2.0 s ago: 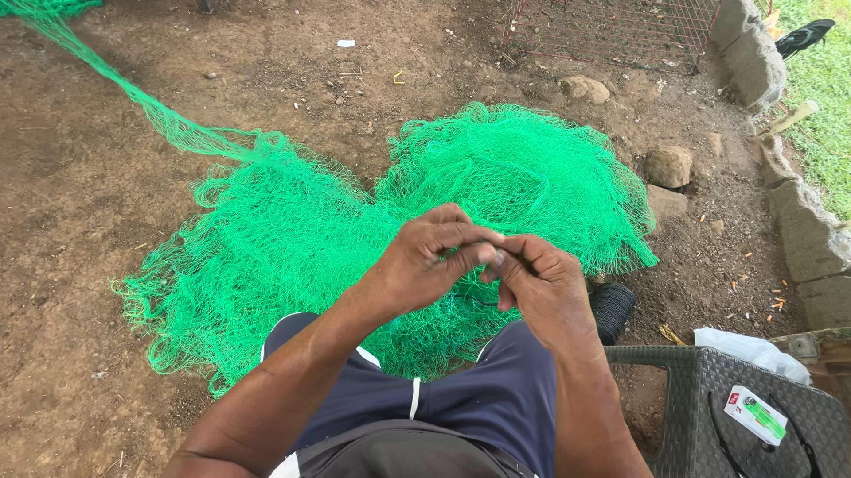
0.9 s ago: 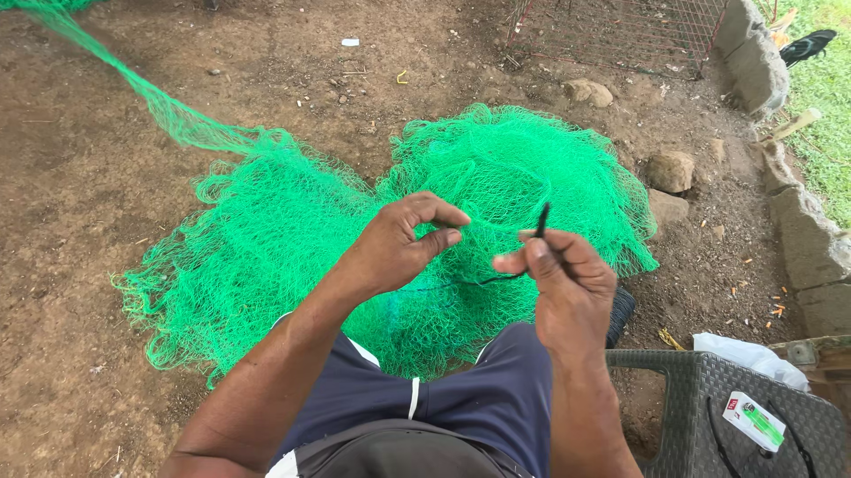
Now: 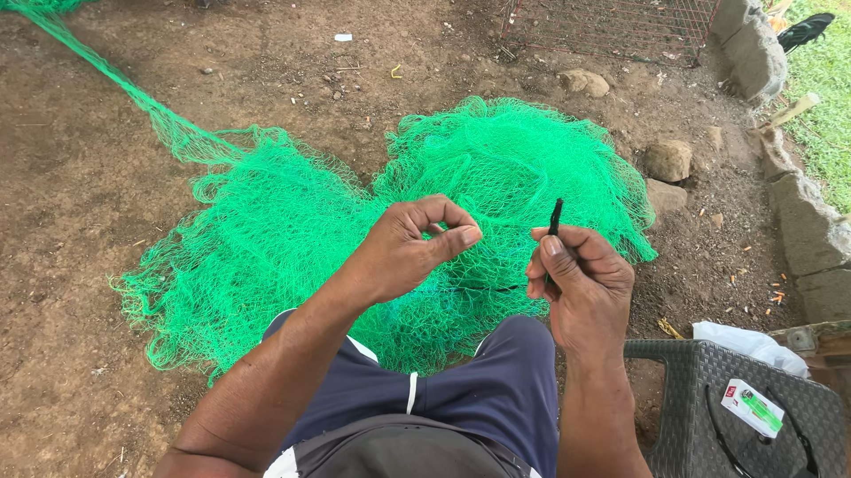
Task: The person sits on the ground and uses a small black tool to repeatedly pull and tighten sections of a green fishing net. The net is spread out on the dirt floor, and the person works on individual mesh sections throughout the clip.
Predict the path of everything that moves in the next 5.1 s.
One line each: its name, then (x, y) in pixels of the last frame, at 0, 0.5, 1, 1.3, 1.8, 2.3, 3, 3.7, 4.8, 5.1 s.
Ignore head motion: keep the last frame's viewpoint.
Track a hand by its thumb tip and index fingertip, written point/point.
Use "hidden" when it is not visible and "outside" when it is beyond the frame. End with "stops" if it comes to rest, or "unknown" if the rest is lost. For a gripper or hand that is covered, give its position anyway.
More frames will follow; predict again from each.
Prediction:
green fishing net: (370, 231) (365, 233) (372, 234) (374, 233) (351, 237) (366, 240) (378, 233) (369, 232) (354, 233) (356, 232)
black needle tool with cord: (556, 218) (497, 247) (475, 251) (488, 247) (452, 226) (484, 243) (568, 222) (504, 251) (446, 188) (451, 204)
left hand: (477, 236)/(474, 238) (472, 234)/(465, 232) (470, 235)/(480, 238) (478, 247)/(490, 240) (448, 207)/(460, 209) (474, 237)/(482, 233) (488, 259)/(490, 263) (477, 227)/(474, 225) (442, 162)/(453, 178) (453, 183)/(460, 196)
right hand: (551, 242)/(543, 235) (502, 256)/(497, 245) (493, 265)/(487, 258) (497, 258)/(490, 251) (491, 280)/(484, 258) (487, 259)/(482, 245) (572, 245)/(559, 241) (522, 261)/(514, 250) (494, 257)/(491, 246) (497, 266)/(494, 251)

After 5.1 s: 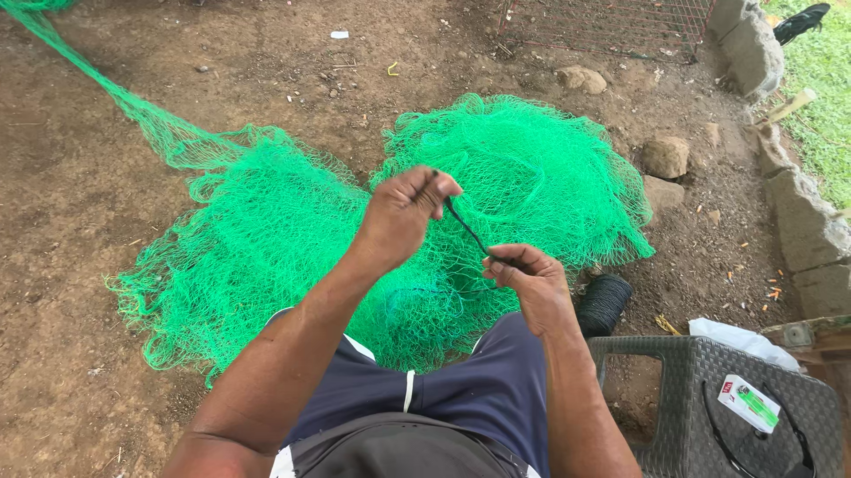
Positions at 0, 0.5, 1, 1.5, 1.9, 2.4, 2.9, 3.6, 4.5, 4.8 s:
green fishing net: (352, 231) (374, 230) (379, 260) (375, 232) (375, 239) (369, 247) (353, 231) (362, 232) (378, 233) (350, 230)
black needle tool with cord: (448, 203) (479, 226) (564, 204) (577, 205) (588, 211) (573, 215) (535, 206) (479, 232) (478, 236) (510, 221)
left hand: (449, 181)/(457, 194) (476, 212)/(483, 220) (456, 227)/(458, 227) (467, 236)/(476, 237) (488, 270)/(499, 274) (469, 231)/(468, 227) (453, 214)/(456, 211) (458, 216)/(472, 208) (478, 222)/(488, 222) (467, 222)/(477, 213)
right hand: (494, 264)/(492, 249) (480, 235)/(473, 228) (556, 231)/(542, 228) (569, 233)/(554, 228) (581, 237)/(564, 234) (569, 240)/(559, 232) (538, 227)/(527, 220) (496, 243)/(491, 232) (479, 247)/(478, 233) (517, 245)/(507, 238)

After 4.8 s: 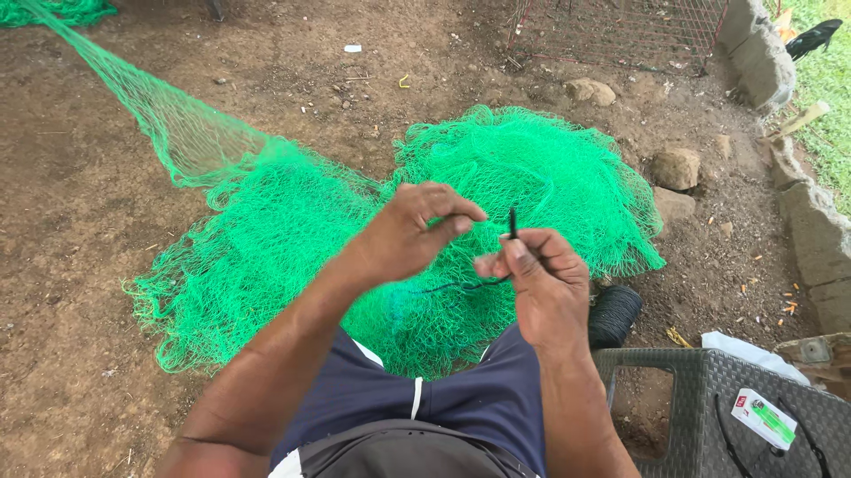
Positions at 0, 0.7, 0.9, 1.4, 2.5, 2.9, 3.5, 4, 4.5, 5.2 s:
green fishing net: (356, 232) (356, 233) (355, 238) (367, 241) (367, 251) (335, 236) (354, 237) (352, 236) (352, 238) (341, 236)
black needle tool with cord: (513, 224) (497, 223) (476, 242) (465, 233) (528, 238) (543, 230) (492, 243) (471, 253) (467, 236) (478, 221)
left hand: (471, 225)/(481, 216) (457, 219)/(458, 214) (457, 221)/(456, 216) (460, 239)/(474, 222) (464, 246)/(467, 240) (442, 231)/(443, 227) (456, 232)/(456, 232) (453, 226)/(456, 224) (453, 218)/(465, 213) (454, 222)/(465, 212)
right hand: (520, 248)/(510, 241) (503, 239)/(500, 236) (487, 250)/(482, 244) (472, 242)/(465, 231) (529, 258)/(522, 248) (542, 250)/(536, 246) (500, 255)/(496, 242) (481, 266)/(476, 250) (491, 260)/(479, 248) (488, 241)/(482, 234)

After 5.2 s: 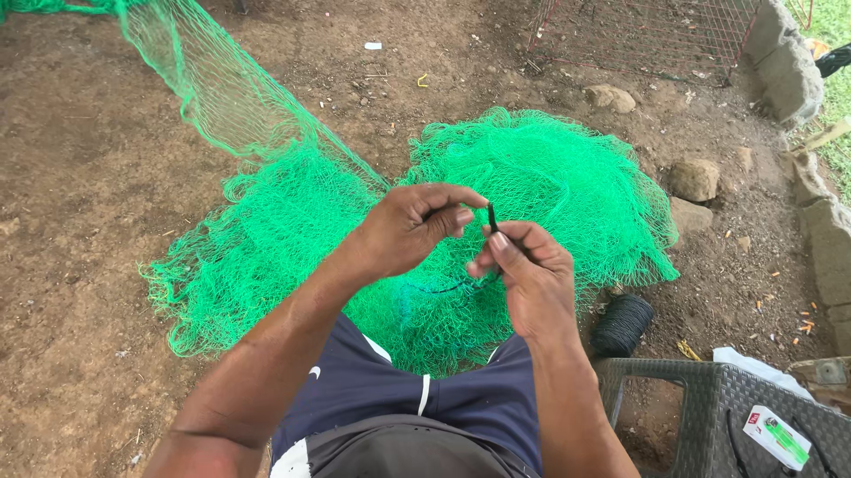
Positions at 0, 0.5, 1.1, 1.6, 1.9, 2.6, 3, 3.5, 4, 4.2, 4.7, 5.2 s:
green fishing net: (355, 228) (387, 268) (365, 236) (371, 238) (368, 239) (388, 274) (392, 274) (357, 228) (366, 237) (355, 236) (360, 233) (395, 272)
black needle tool with cord: (492, 219) (522, 215) (478, 240) (479, 234) (472, 229) (522, 235) (520, 225) (489, 237) (487, 241) (472, 224) (494, 228) (534, 229)
left hand: (468, 219)/(479, 209) (447, 213)/(445, 209) (467, 222)/(465, 216) (466, 226)/(478, 222) (462, 215)/(473, 219) (453, 228)/(458, 222) (452, 232)/(452, 228) (469, 235)/(469, 227) (476, 242)/(486, 232) (463, 207)/(471, 207) (474, 226)/(488, 205) (458, 218)/(462, 212)
right hand: (501, 239)/(495, 232) (523, 237)/(515, 233) (495, 252)/(487, 245) (501, 250)/(491, 246) (502, 249)/(495, 238) (517, 250)/(510, 244) (514, 240)/(501, 237) (497, 249)/(490, 241) (491, 252)/(479, 245) (514, 238)/(506, 224) (495, 237)/(492, 225) (535, 246)/(531, 229)

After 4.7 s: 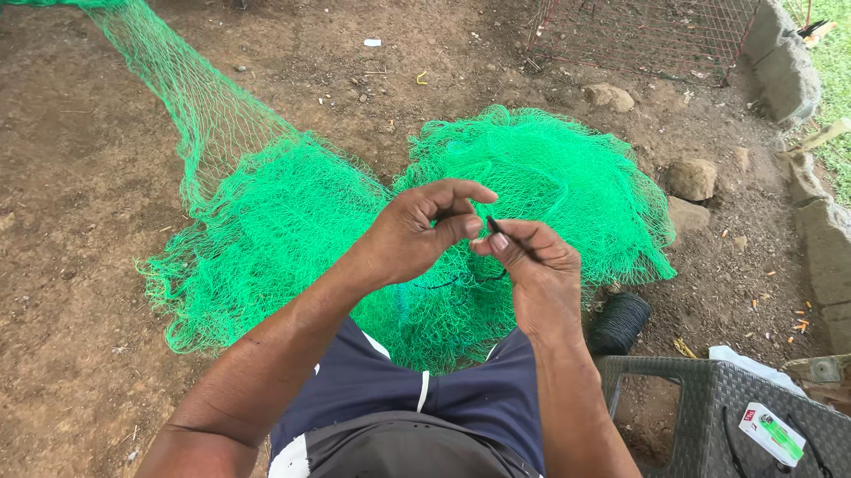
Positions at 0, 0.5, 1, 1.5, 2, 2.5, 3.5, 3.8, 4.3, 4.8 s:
green fishing net: (363, 232) (397, 272) (402, 278) (360, 224) (367, 233) (368, 237) (371, 234) (367, 229) (383, 232) (392, 232)
black needle tool with cord: (496, 228) (536, 229) (538, 220) (511, 213) (478, 240) (478, 232) (543, 242) (550, 235) (529, 236) (486, 260)
left hand: (476, 226)/(490, 206) (461, 218)/(464, 213) (467, 222)/(460, 216) (467, 222)/(467, 214) (476, 224)/(480, 218) (467, 207)/(476, 212) (477, 256)/(490, 235) (473, 254)/(476, 248) (478, 261)/(472, 257) (483, 246)/(483, 244)
right hand: (497, 238)/(494, 225) (537, 246)/(533, 230) (540, 236)/(534, 223) (514, 228)/(510, 216) (494, 251)/(487, 239) (496, 260)/(488, 238) (529, 261)/(518, 253) (544, 256)/(530, 251) (537, 251)/(523, 243) (498, 269)/(492, 259)

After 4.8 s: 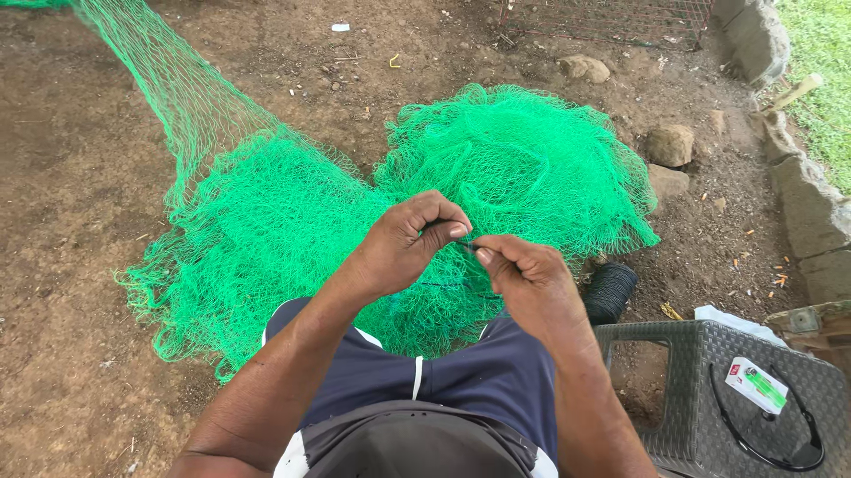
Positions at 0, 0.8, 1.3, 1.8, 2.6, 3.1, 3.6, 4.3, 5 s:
green fishing net: (368, 223) (355, 218) (369, 219) (345, 214) (342, 211) (344, 209) (341, 214) (342, 216) (335, 220)
black needle tool with cord: (467, 244) (449, 219) (475, 218) (514, 191) (535, 180) (496, 198) (480, 209) (470, 212) (450, 225)
left hand: (462, 231)/(462, 228) (443, 197)/(453, 202) (468, 224)/(473, 208) (444, 202)/(442, 203) (443, 212)/(453, 197) (446, 236)/(463, 213) (438, 212)/(442, 209) (437, 211)/(446, 210) (433, 216)/(435, 205)
right hand: (479, 253)/(473, 243) (500, 254)/(487, 237) (477, 236)/(471, 226) (511, 214)/(498, 213) (533, 201)/(522, 196) (501, 210)/(497, 198) (488, 221)/(484, 211) (484, 224)/(480, 214) (469, 232)/(462, 222)

